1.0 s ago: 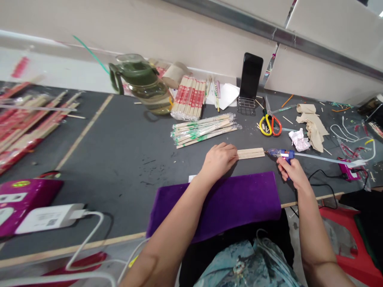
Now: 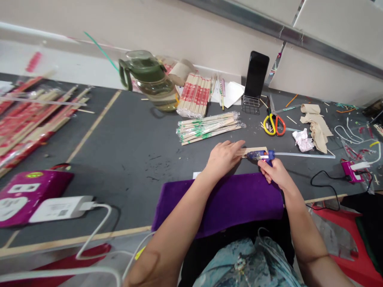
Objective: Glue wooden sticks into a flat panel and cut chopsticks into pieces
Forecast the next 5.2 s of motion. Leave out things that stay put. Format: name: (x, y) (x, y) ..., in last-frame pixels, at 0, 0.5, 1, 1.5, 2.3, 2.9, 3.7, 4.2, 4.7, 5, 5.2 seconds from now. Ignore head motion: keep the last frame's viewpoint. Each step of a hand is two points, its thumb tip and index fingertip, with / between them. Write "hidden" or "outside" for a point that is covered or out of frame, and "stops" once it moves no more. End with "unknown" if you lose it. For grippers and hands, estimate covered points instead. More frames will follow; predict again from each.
blue hot glue gun: (263, 156) (273, 155) (281, 155) (286, 155) (289, 155) (288, 155) (259, 151) (264, 151) (272, 152) (277, 152) (281, 152)
right hand: (257, 160)/(263, 173) (266, 160)/(273, 171) (273, 159)/(276, 167) (279, 159)/(282, 166) (282, 159)/(283, 166) (281, 159)/(279, 164) (251, 157)/(257, 168) (257, 156)/(266, 167) (265, 155)/(269, 163) (270, 155)/(273, 163) (273, 155)/(275, 162)

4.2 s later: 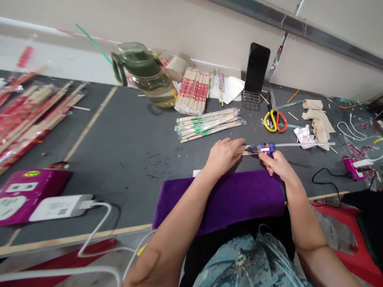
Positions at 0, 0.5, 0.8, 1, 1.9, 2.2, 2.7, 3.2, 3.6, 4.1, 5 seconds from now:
blue hot glue gun: (265, 148) (273, 149) (278, 149) (282, 149) (289, 150) (290, 150) (292, 150) (272, 148) (256, 146) (255, 146) (271, 146)
left hand: (240, 153)/(244, 143) (240, 153)/(244, 143) (240, 152)/(244, 143) (239, 153)/(244, 144) (239, 153)/(243, 144) (240, 153)/(244, 143) (239, 153)/(244, 144) (240, 153)/(243, 138) (240, 154)/(242, 134) stops
right hand: (258, 153)/(267, 164) (266, 153)/(270, 160) (271, 152)/(275, 160) (274, 152)/(277, 160) (283, 152)/(283, 161) (283, 153)/(283, 160) (285, 152)/(284, 160) (265, 152)/(266, 160) (248, 152)/(254, 160) (246, 151)/(253, 160) (264, 151)/(270, 158)

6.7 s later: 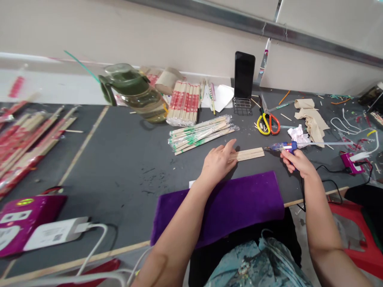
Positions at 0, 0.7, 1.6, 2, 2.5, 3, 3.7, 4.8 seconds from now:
blue hot glue gun: (287, 147) (254, 148) (252, 148) (258, 147) (270, 146) (279, 145) (283, 145) (263, 146)
right hand: (281, 150)/(282, 158) (247, 154)/(252, 162) (243, 155)/(253, 161) (251, 154)/(261, 160) (263, 151)/(271, 158) (271, 150)/(276, 157) (276, 149)/(279, 156) (255, 152)/(259, 159)

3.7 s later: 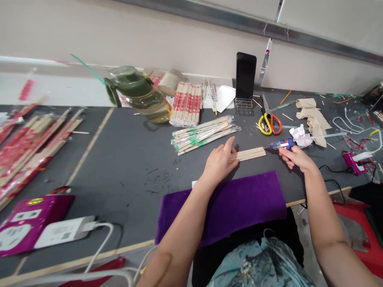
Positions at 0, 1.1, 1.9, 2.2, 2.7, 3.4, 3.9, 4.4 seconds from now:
blue hot glue gun: (285, 144) (265, 146) (306, 146) (304, 141) (308, 145) stops
left hand: (237, 160)/(236, 138) (237, 160)/(236, 138) (237, 159)/(237, 139) (238, 160)/(236, 138) (238, 163)/(236, 138) (235, 160)/(233, 138) (234, 160)/(233, 138) (225, 164)/(225, 138)
right hand: (277, 149)/(281, 155) (257, 152)/(261, 159) (311, 149)/(305, 149) (305, 141)/(306, 144) (300, 156)/(307, 148) (259, 157)/(255, 147) stops

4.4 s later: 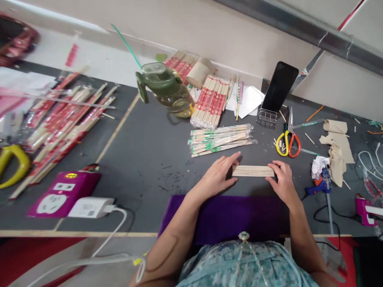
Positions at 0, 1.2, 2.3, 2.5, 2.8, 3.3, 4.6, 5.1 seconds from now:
left hand: (234, 176)/(241, 152) (238, 172)/(244, 153) (228, 165)/(231, 160) (227, 165)/(233, 160) (229, 165)/(234, 160) (231, 164)/(233, 159) (240, 173)/(242, 167) (240, 171)/(242, 166)
right hand: (268, 176)/(268, 165) (269, 177)/(268, 169) (278, 183)/(279, 171) (277, 183)/(277, 172) (276, 182)/(276, 171) (275, 183)/(274, 171) (276, 180)/(275, 170) (274, 179)/(276, 169)

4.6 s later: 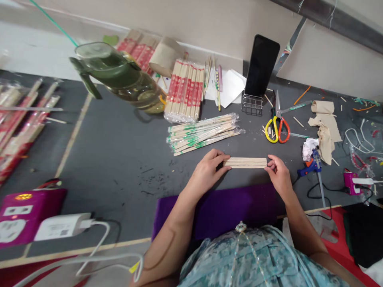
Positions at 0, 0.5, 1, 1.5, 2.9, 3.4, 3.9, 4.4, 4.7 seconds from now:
blue hot glue gun: (314, 163) (314, 163) (314, 163) (313, 164) (320, 162) (316, 165) (270, 167) (268, 165) (284, 164)
right hand: (268, 167)/(267, 157) (267, 166)/(267, 156) (280, 169)/(280, 162) (311, 172)/(310, 172) (309, 169)/(312, 161) (306, 172)/(300, 171) (265, 177)/(267, 174) (265, 175)/(267, 173) (277, 170)/(273, 169)

